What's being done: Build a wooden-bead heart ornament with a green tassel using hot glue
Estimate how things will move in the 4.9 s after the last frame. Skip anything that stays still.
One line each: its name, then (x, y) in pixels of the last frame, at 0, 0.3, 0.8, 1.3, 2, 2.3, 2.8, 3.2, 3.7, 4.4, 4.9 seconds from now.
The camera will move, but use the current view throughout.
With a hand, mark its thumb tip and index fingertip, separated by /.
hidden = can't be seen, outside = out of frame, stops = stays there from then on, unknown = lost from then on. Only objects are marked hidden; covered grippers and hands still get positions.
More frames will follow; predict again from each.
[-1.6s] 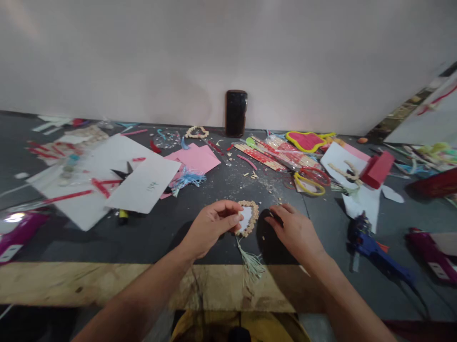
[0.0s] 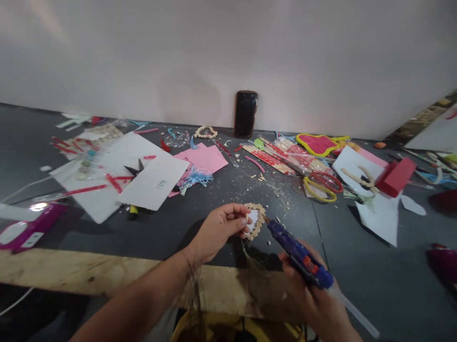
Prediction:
blue hot glue gun: (298, 255) (310, 244) (296, 246) (333, 235) (299, 252) (299, 250) (299, 251) (325, 220) (324, 222) (318, 222) (318, 222)
left hand: (252, 219)/(249, 214) (253, 218)/(248, 213) (253, 219)/(248, 214) (253, 220)/(249, 216) (255, 223)/(251, 215) (256, 222)/(251, 217) (255, 221)/(251, 216) (245, 214)/(244, 210) (244, 216)/(246, 211) (252, 224)/(255, 221) (254, 225)/(255, 223)
right hand: (289, 261)/(289, 241) (297, 254)/(293, 240) (310, 256)/(305, 228) (327, 245)/(306, 242) (295, 268)/(281, 263) (294, 267)/(281, 259) (294, 268)/(282, 262) (326, 235)/(331, 208) (327, 219)/(324, 209) (269, 222)/(268, 228) (262, 226)/(260, 233)

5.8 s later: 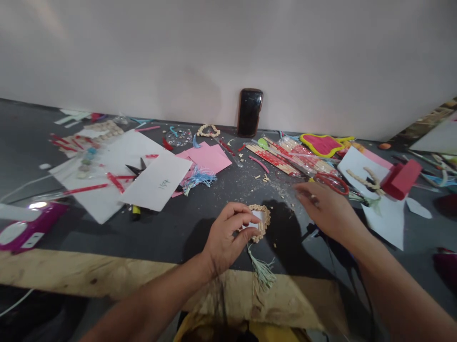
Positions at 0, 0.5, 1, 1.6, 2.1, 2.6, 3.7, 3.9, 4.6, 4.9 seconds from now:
blue hot glue gun: (327, 231) (331, 233) (371, 270) (323, 268) (322, 268) (335, 270) hidden hidden (338, 245) (338, 245)
left hand: (257, 225)/(260, 223) (258, 227)/(259, 225) (262, 230)/(263, 227) (263, 231)/(263, 228) (264, 234)/(264, 229) (261, 231)/(263, 227) (257, 224)/(260, 223) (258, 225)/(260, 222) (263, 232)/(264, 228) (264, 233)/(264, 229)
right hand: (301, 193)/(295, 189) (334, 238)/(345, 226) (355, 280)/(340, 276) (317, 282)/(304, 288) (316, 282)/(302, 285) (332, 282)/(317, 269) (267, 178)/(267, 181) (267, 179)/(267, 183) (269, 234)/(268, 240) (268, 235)/(267, 241)

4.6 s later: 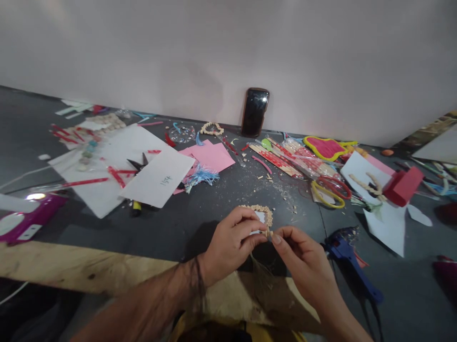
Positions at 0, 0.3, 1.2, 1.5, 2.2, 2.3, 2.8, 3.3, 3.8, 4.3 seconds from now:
small square of wooden pieces: (268, 234) (268, 234) (269, 235) (265, 230) (260, 223) (260, 223) (256, 215) (278, 243) (289, 239) (289, 239)
small wooden piece: hidden hidden hidden hidden hidden hidden (261, 178) (301, 186) (358, 282) (325, 282)
left hand: (267, 234)/(267, 229) (268, 235)/(268, 230) (267, 236)/(268, 230) (264, 230)/(264, 226) (257, 223)/(259, 219) (257, 222)/(259, 219) (254, 214)/(256, 211) (273, 242)/(276, 240) (287, 242)/(288, 241) (308, 268)/(312, 261)
right hand: (273, 236)/(271, 242) (271, 236)/(269, 242) (272, 235)/(268, 240) (304, 241)/(299, 232) (342, 262)/(351, 243) (344, 263)/(351, 239) (265, 179)/(262, 178) (308, 192)/(298, 188) (367, 290)/(358, 280) (337, 287)/(329, 285)

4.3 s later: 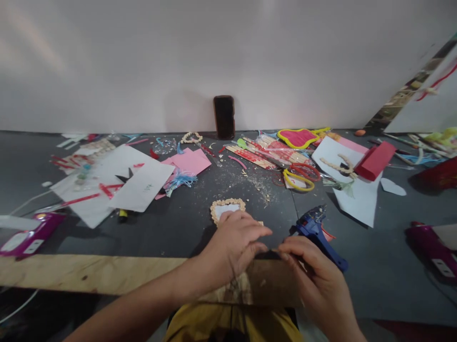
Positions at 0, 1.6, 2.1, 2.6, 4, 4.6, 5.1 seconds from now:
blue hot glue gun: (313, 229) (326, 258) (313, 250) (299, 242) (303, 225) (288, 213) (278, 214)
scissors with yellow and red handles: (290, 170) (290, 170) (290, 170) (290, 170) (290, 170) (290, 170) (303, 171)
small wooden piece: (275, 250) (238, 239) (235, 237) (218, 193) hidden hidden hidden
small wooden piece: hidden hidden hidden hidden (242, 178) (228, 200) (223, 204)
left hand: (264, 241)/(269, 235) (237, 244)/(240, 234) (233, 240)/(236, 233) (214, 198)/(221, 194) (237, 182)/(240, 184) (225, 200)/(227, 202) (224, 204)/(225, 202)
right hand: (285, 253)/(278, 252) (313, 269)/(305, 267) unknown

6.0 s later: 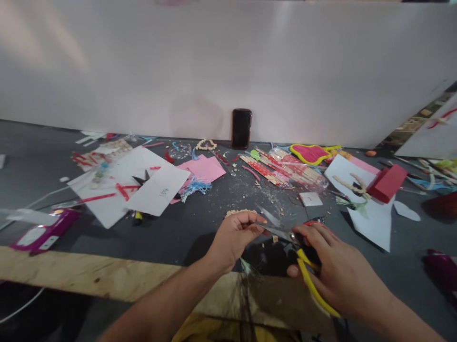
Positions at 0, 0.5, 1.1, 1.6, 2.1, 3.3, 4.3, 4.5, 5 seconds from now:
scissors with yellow and red handles: (300, 246) (299, 257) (298, 258) (297, 255) (296, 262) (340, 197) (296, 253) (291, 257) (292, 261)
small wooden piece: (263, 226) (261, 237) (264, 234) (254, 234) (254, 238) (252, 220) (258, 232) (257, 238) (259, 242)
left hand: (268, 227)/(266, 224) (268, 239)/(269, 240) (270, 235)/(266, 242) (259, 240)/(265, 241) (256, 245)/(264, 248) (252, 222)/(253, 217) (264, 231)/(258, 230) (265, 235)/(258, 237) (270, 241)/(261, 243)
right hand: (291, 260)/(291, 233) (293, 265)/(287, 237) (288, 262)/(289, 248) (282, 276)/(283, 235) (283, 281)/(281, 240) (335, 198)/(338, 195) (289, 266)/(288, 234) (287, 267)/(281, 235) (291, 270)/(280, 241)

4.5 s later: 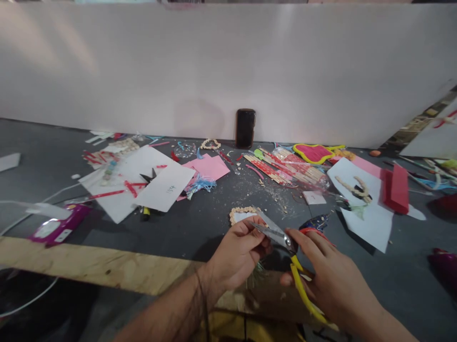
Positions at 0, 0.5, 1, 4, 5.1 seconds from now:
blue hot glue gun: (314, 226) (314, 226) (314, 226) (329, 275) (328, 233)
scissors with yellow and red handles: (296, 251) (297, 255) (357, 206) (370, 229) (370, 229)
small wooden piece: (263, 232) (265, 235) (236, 220) (266, 239) (266, 242)
left hand: (271, 228)/(264, 231) (276, 234)/(267, 236) (239, 217)/(231, 218) (266, 241)/(264, 237) (264, 244)/(267, 245)
right hand: (292, 261)/(286, 231) (296, 264)/(285, 237) (359, 211)/(362, 202) (329, 286)/(324, 255) (283, 234)/(278, 235)

